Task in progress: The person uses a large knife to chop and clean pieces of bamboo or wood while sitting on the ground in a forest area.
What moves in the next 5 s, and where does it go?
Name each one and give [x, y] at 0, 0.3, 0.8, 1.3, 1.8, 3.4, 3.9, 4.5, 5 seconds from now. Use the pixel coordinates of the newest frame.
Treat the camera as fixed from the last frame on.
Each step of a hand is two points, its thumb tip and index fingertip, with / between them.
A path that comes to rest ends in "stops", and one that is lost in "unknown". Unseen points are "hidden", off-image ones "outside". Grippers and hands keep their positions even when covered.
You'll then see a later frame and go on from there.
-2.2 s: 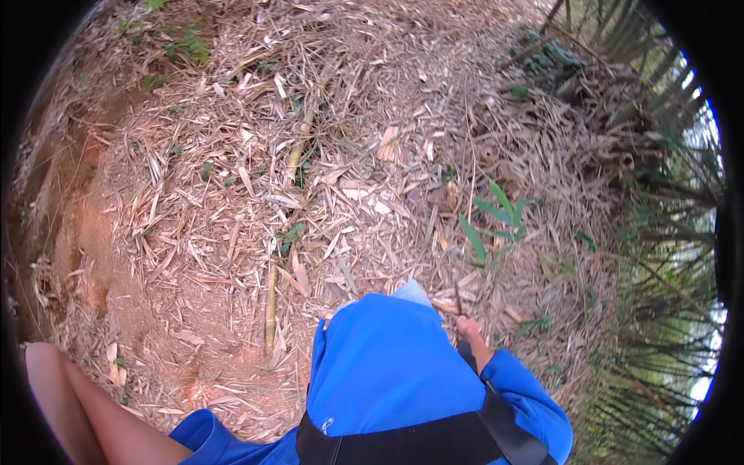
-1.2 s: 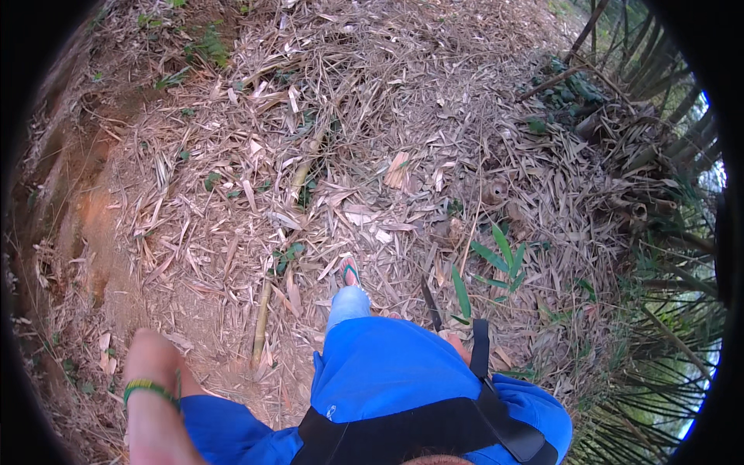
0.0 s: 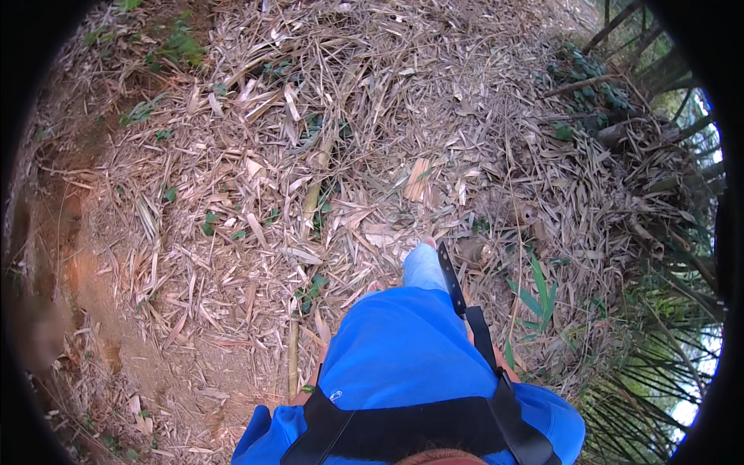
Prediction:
large knife with perforated blade and wooden handle: [452, 285] [466, 249] [496, 205] [481, 170] [478, 128] [444, 112] [417, 89] [386, 84] [385, 86]
pair of thin dry bamboo branches: hidden hidden hidden hidden hidden [378, 98] [371, 81] [367, 64] [372, 71]
left hand: [343, 370]/[340, 364] [363, 340]/[359, 335] [392, 284]/[385, 283] [376, 220]/[370, 222] [417, 192]/[413, 196] [362, 119]/[359, 132] [357, 113]/[357, 117] [346, 90]/[351, 93] [350, 98]/[355, 100]
right hand: [447, 309]/[451, 311] [468, 287]/[467, 291] [508, 243]/[504, 248] [498, 210]/[493, 212] [510, 146]/[506, 144] [465, 119]/[464, 120] [423, 103]/[423, 105] [378, 102]/[379, 102] [374, 101]/[377, 102]

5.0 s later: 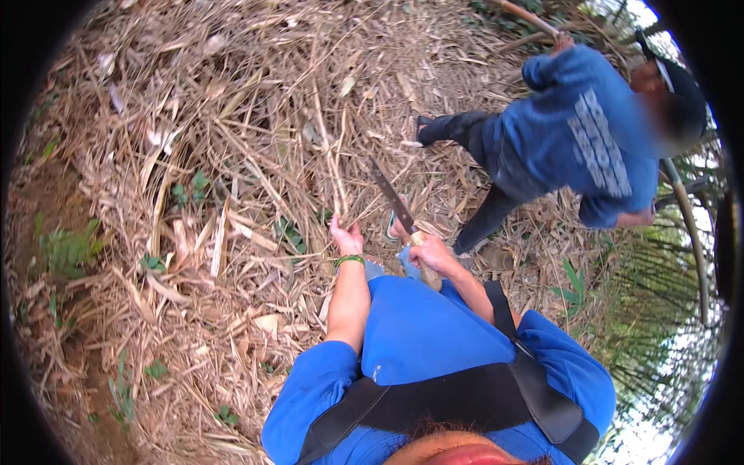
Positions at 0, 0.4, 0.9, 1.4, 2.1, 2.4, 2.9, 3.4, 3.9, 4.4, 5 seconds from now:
large knife with perforated blade and wooden handle: [402, 216] [402, 211] [381, 171] [378, 203] [242, 65] [174, 238] [388, 181] [461, 204] [479, 216] [499, 266] [507, 339]
pair of thin dry bamboo branches: [330, 157] [331, 162] [333, 164] [333, 164] [333, 152] [330, 150] [341, 163] [338, 156] [362, 141] [399, 156] [424, 178]
left hand: [333, 215]/[336, 211] [337, 215]/[341, 210] [338, 217]/[341, 214] [328, 222]/[341, 216] [355, 207]/[354, 210] [347, 209]/[350, 211] [340, 209]/[352, 215] [360, 196]/[362, 200] [381, 189]/[383, 195] [404, 205]/[405, 207] [433, 227]/[433, 227]
right hand: [410, 255]/[411, 250] [410, 250]/[411, 246] [388, 204]/[386, 195] [391, 227]/[391, 225] [303, 116]/[309, 86] [248, 236]/[234, 221] [415, 238]/[412, 223] [466, 245]/[468, 240] [489, 246]/[490, 246] [495, 288]/[495, 291] [505, 348]/[506, 353]

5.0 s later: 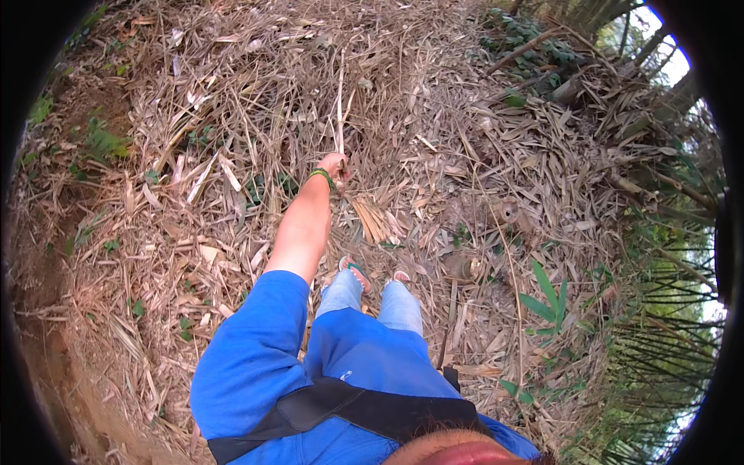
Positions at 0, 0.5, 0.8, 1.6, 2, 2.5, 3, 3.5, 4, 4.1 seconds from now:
large knife with perforated blade and wooden handle: [443, 346] [461, 252] [405, 220] [253, 380] [228, 303] [212, 278] [277, 209] [277, 142] [254, 192] [313, 92]
pair of thin dry bamboo branches: [341, 116] [323, 241] [314, 267] [270, 426] [244, 386] [212, 351] [180, 329] [158, 302] [164, 272] [176, 267]
left hand: [349, 165]/[351, 168] [325, 301]/[326, 318] [333, 336]/[333, 344] outside [214, 453]/[234, 427] [287, 397]/[239, 397] [144, 374]/[157, 358] [136, 336]/[157, 338] [135, 323]/[156, 326] [136, 319]/[158, 324]
right hand: [438, 357]/[439, 367] [461, 288]/[461, 282] [410, 264]/[413, 260] [265, 413]/[269, 400] [226, 333]/[232, 329] [206, 312]/[214, 308] [333, 237]/[331, 223] [299, 146]/[300, 143] [292, 154]/[293, 157] [330, 94]/[333, 90]

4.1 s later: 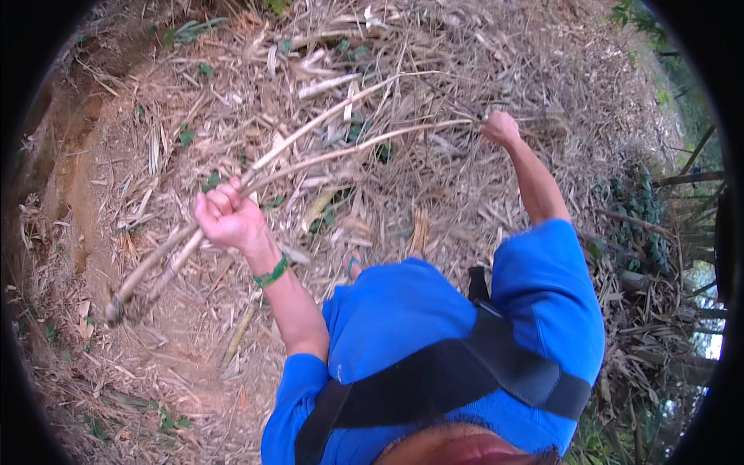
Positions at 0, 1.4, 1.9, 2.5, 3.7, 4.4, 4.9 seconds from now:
large knife with perforated blade and wooden handle: [467, 113] [484, 155] [518, 167] [398, 162] [455, 144] [474, 182] [381, 161]
pair of thin dry bamboo branches: [258, 177] [317, 143] [292, 178] [316, 189] [291, 181] [240, 137] [213, 202]
left hand: [189, 191]/[207, 211] [182, 166]/[210, 196] [169, 216]/[193, 239] [203, 250]/[233, 276] [146, 311]/[186, 323] [69, 260]/[111, 270] [160, 215]/[183, 228]
right hand: [478, 127]/[483, 125] [493, 177]/[492, 175] [516, 177]/[518, 177] [456, 163]/[454, 159] [478, 171]/[481, 169] [471, 217]/[472, 218] [394, 205]/[399, 209]

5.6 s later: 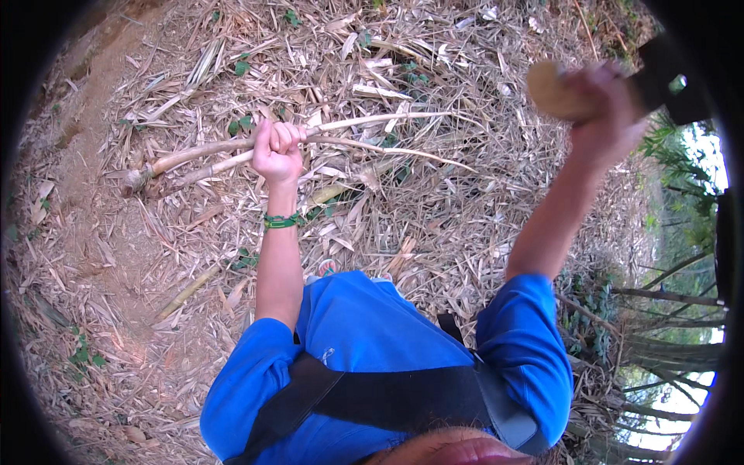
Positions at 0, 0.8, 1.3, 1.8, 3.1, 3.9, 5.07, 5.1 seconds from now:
large knife with perforated blade and wooden handle: [645, 88] [434, 170] [511, 138] [450, 158] [426, 170] [632, 226] [467, 178] [456, 188]
pair of thin dry bamboo branches: [308, 135] [328, 138] [354, 143] [359, 127] [378, 52] [454, 55] [472, 28] [470, 26]
left hand: [262, 120]/[273, 145] [273, 125]/[293, 147] [298, 135]/[314, 158] [341, 141]/[332, 146] [380, 1]/[354, 27] outside outside outside
right hand: [570, 79]/[561, 76] [422, 193]/[423, 193] [479, 178]/[482, 177] [434, 191]/[436, 192] [399, 194]/[399, 196] [547, 185]/[547, 188] [474, 191]/[468, 191] [462, 201]/[457, 201]

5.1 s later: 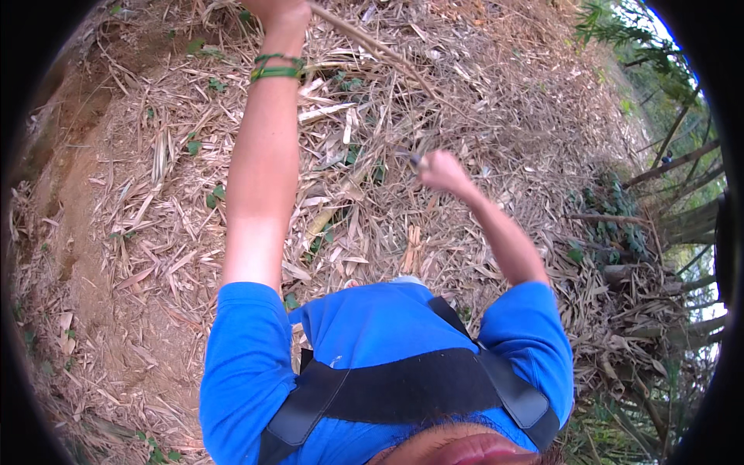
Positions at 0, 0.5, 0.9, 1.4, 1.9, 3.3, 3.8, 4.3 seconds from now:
large knife with perforated blade and wooden handle: [412, 159] [529, 73] [370, 172] [430, 80] [379, 157] [419, 206] [481, 79] [421, 180]
pair of thin dry bamboo branches: [331, 21] [269, 47] [262, 90] [245, 129] [249, 100] [268, 85] [261, 102] [258, 93]
left hand: outside [262, 11]/[251, 44] [232, 72]/[239, 83] [190, 139]/[207, 152] [233, 80]/[241, 99] [197, 69]/[216, 101] [192, 80]/[208, 110] [190, 75]/[204, 97]
right hand: [423, 167]/[419, 170] [455, 126]/[455, 128] [366, 203]/[369, 202] [411, 130]/[410, 128] [386, 165]/[387, 168] [407, 218]/[403, 226] [446, 130]/[449, 130] [418, 210]/[419, 214]

